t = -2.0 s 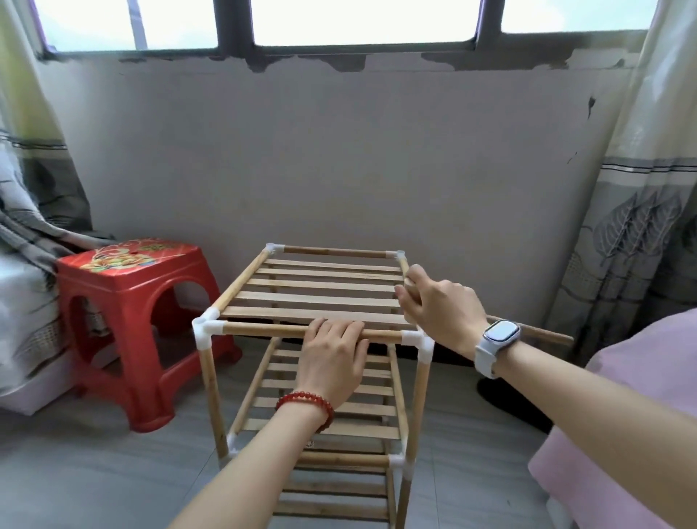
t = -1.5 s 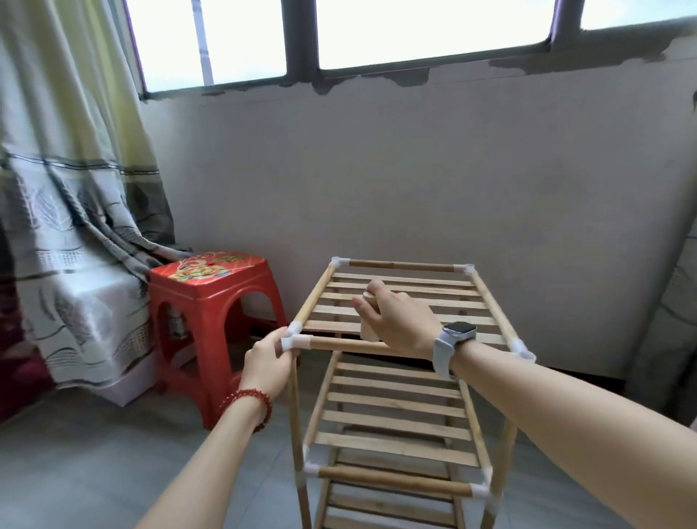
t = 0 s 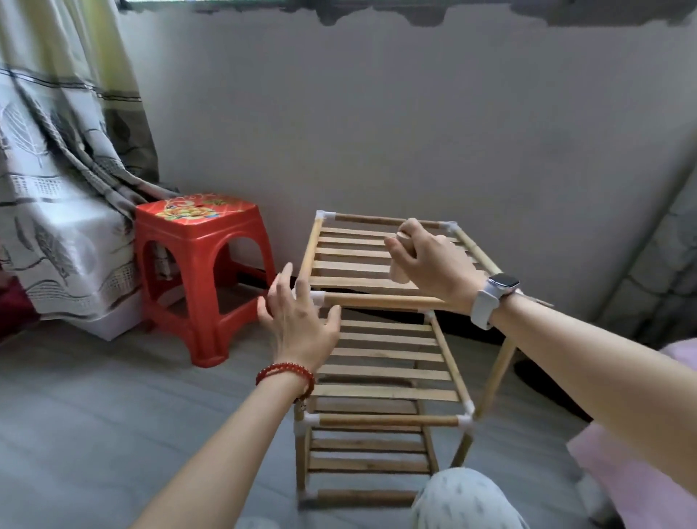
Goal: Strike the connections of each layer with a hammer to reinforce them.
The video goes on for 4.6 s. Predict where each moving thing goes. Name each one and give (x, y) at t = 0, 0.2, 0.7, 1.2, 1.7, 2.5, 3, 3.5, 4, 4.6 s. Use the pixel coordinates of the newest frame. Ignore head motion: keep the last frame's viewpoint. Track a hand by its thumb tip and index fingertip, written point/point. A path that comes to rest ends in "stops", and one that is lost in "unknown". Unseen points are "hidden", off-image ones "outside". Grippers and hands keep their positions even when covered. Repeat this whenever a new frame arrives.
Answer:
three-tier wooden slatted rack: (387, 349) (387, 349) (396, 350) (389, 341) (309, 337) (312, 348) (349, 337) (366, 341) stops
small wooden mallet: (419, 259) (521, 241) (581, 246) (544, 386) (425, 289) (390, 361) (469, 359) (488, 361) (494, 338) (420, 369)
left hand: (334, 305)/(310, 266) (417, 315)/(415, 277) (440, 314)/(430, 287) (461, 294)/(450, 291) (273, 272)/(272, 276) (301, 451)/(302, 452) (345, 382)/(341, 358) (409, 385)/(395, 383) (418, 384)/(402, 386) (370, 391)/(369, 363)
right hand: (389, 234)/(397, 240) (485, 217)/(496, 222) (576, 214)/(575, 230) (486, 349)/(490, 359) (352, 266)/(355, 265) (329, 371)/(331, 364) (422, 350)/(416, 332) (466, 343)/(472, 343) (480, 325)/(490, 324) (399, 362)/(408, 357)

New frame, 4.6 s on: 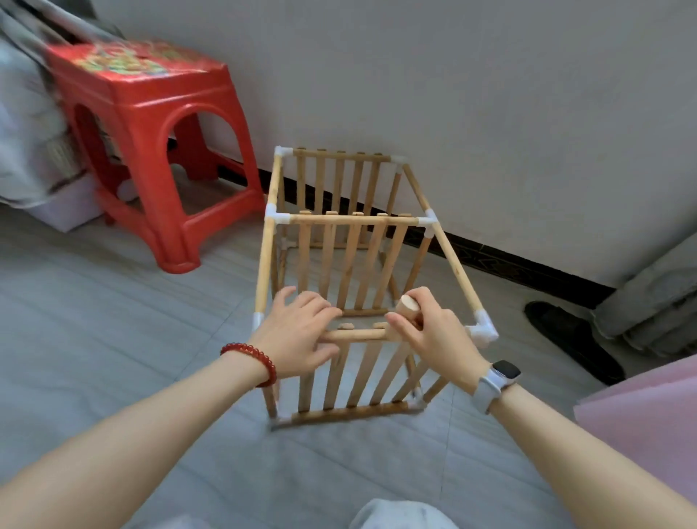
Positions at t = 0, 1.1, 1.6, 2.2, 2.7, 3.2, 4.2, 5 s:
three-tier wooden slatted rack: (351, 273) (361, 276) (362, 282) (354, 295) (349, 297) (364, 305) (371, 302) (376, 302)
small wooden mallet: (414, 324) (301, 318) (352, 340) (525, 351) (571, 358) (446, 284) (429, 348) (366, 295)
left hand: (342, 342)/(346, 305) (259, 355)/(257, 290) (270, 334)/(283, 300) (470, 403)/(423, 373) (486, 323)/(476, 307) (351, 329)/(323, 334) (363, 320)/(356, 322) (310, 245)/(314, 285)
right hand: (386, 312)/(400, 305) (241, 317)/(268, 307) (330, 318)/(342, 333) (512, 321)/(515, 329) (558, 331)/(560, 333) (429, 263)/(436, 255) (403, 323)/(406, 276) (399, 307)/(405, 308)

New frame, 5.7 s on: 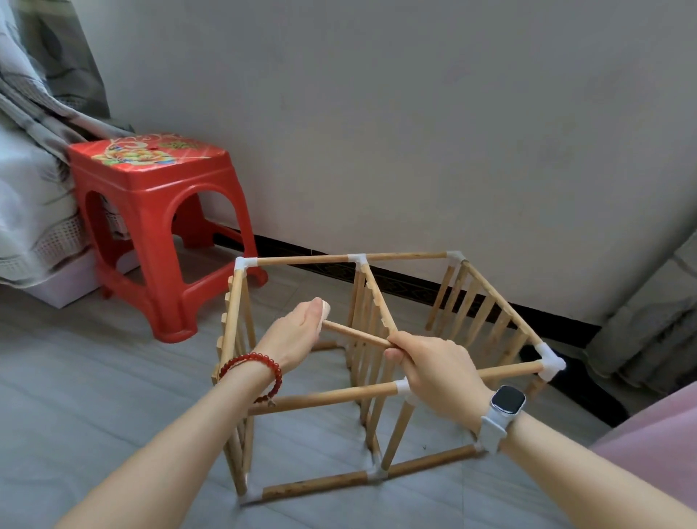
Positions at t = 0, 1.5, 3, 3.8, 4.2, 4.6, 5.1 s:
small wooden mallet: (359, 335) (313, 229) (259, 244) (272, 355) (273, 377) (266, 374) (245, 330)
left hand: (316, 294)/(324, 319) (246, 307)/(235, 270) (240, 300)/(237, 289) (225, 370)/(225, 365) stops
right hand: (385, 342)/(382, 345) (326, 253)/(326, 263) (280, 270)/(277, 275) (236, 319)/(239, 318) (203, 375)/(227, 350) (190, 388)/(211, 366) (198, 337)/(216, 316)

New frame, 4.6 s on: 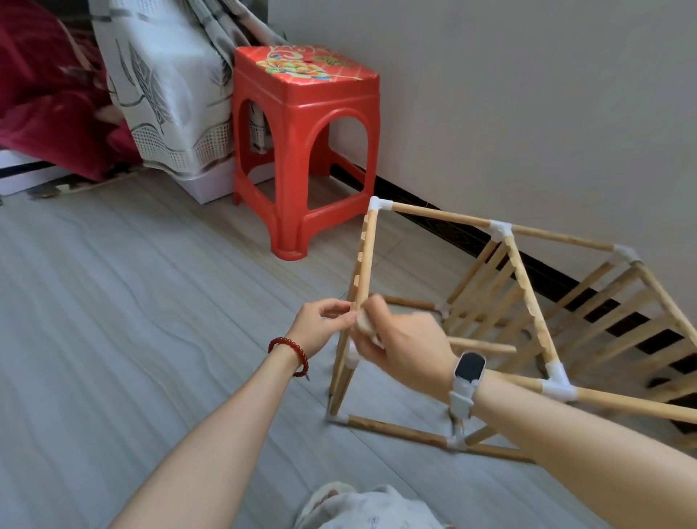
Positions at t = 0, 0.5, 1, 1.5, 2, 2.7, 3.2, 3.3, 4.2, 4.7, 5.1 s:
three-tier wooden slatted rack: (506, 333) (506, 333) (494, 342) (475, 339) (485, 330) (476, 293) (442, 294) (454, 301) (493, 327) (497, 324) (501, 328)
small wooden mallet: (419, 334) (425, 286) (535, 362) (667, 456) (664, 364) (609, 294) (531, 295) (542, 311) outside outside outside
left hand: (356, 313)/(358, 307) (357, 313)/(358, 307) (380, 298)/(376, 281) (557, 395)/(536, 382) (616, 284)/(579, 283) (463, 191)/(449, 195) (366, 274)/(374, 282) (390, 295)/(402, 298) (615, 382)/(583, 376) (632, 387)/(586, 386) (636, 394)/(587, 390)
right hand: (347, 323)/(362, 306) (379, 280)/(392, 261) (503, 333)/(515, 344) (665, 400)/(658, 427) (659, 312)/(650, 302) (559, 232)/(548, 232) (473, 270)/(479, 268) (479, 287)/(490, 283) outside outside outside

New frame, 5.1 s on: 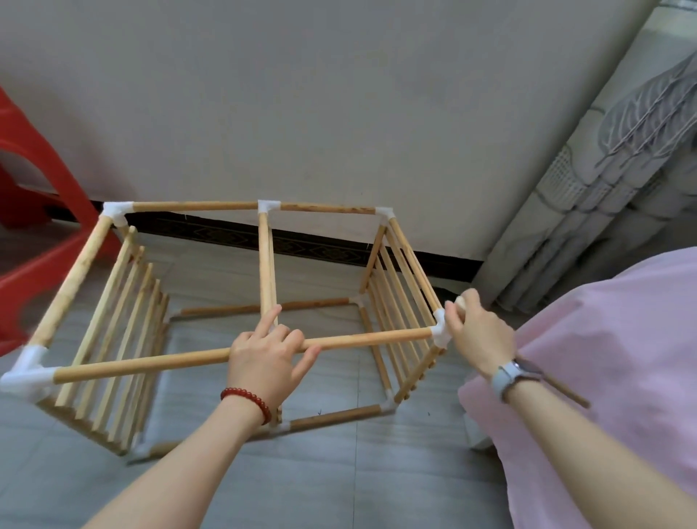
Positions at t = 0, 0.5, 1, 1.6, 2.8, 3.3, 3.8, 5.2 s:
three-tier wooden slatted rack: (259, 322) (260, 323) (255, 319) (248, 317) (246, 322) (239, 330) (227, 326) (200, 336)
small wooden mallet: (501, 342) (516, 270) (401, 326) (314, 330) (233, 343) outside (95, 391) (243, 344)
left hand: (316, 345)/(292, 359) (315, 345)/(294, 358) (282, 353)/(281, 308) (152, 363)/(143, 366) (44, 397)/(36, 360) (74, 415)/(84, 402) (85, 424)/(72, 436) (2, 477)/(9, 430)
right hand: (446, 306)/(461, 309) (497, 255)/(507, 267) (357, 299)/(366, 304) (237, 306)/(262, 299) (190, 321)/(210, 316) outside outside/(33, 358) (188, 326)/(214, 327)

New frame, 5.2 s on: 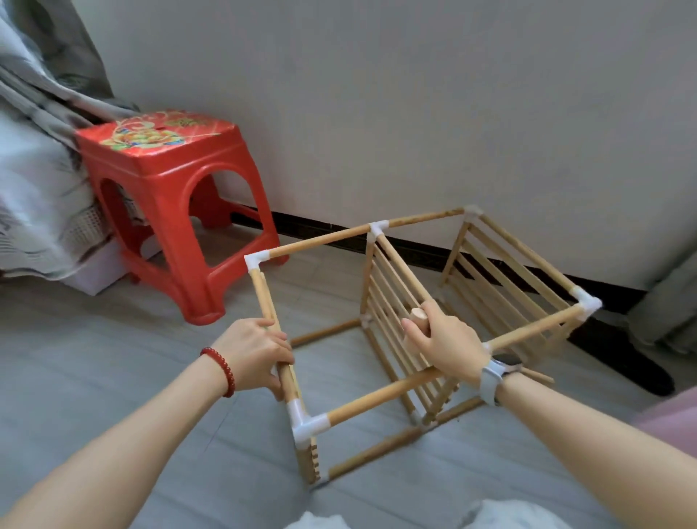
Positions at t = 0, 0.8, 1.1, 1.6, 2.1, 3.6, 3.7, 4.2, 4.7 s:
three-tier wooden slatted rack: (408, 327) (395, 305) (399, 314) (422, 315) (426, 305) (423, 303) (423, 301) (414, 298) (429, 314)
small wooden mallet: (446, 339) (565, 343) (520, 350) (557, 334) (650, 302) (625, 355) (604, 398) (532, 363) (579, 358)
left hand: (285, 406)/(283, 374) (500, 360)/(471, 356) (387, 338)/(383, 324) (401, 363)/(407, 345) (505, 348)/(491, 342) (504, 348)/(483, 345) (506, 355)/(488, 349) (368, 286)/(371, 258) (436, 323)/(431, 317)
right hand: (403, 317)/(417, 321) (541, 318)/(552, 325) (501, 321)/(504, 331) (535, 312)/(546, 315) (618, 280)/(635, 283) (570, 316)/(578, 315) (536, 359)/(549, 353) (471, 332)/(482, 329) (535, 325)/(548, 323)

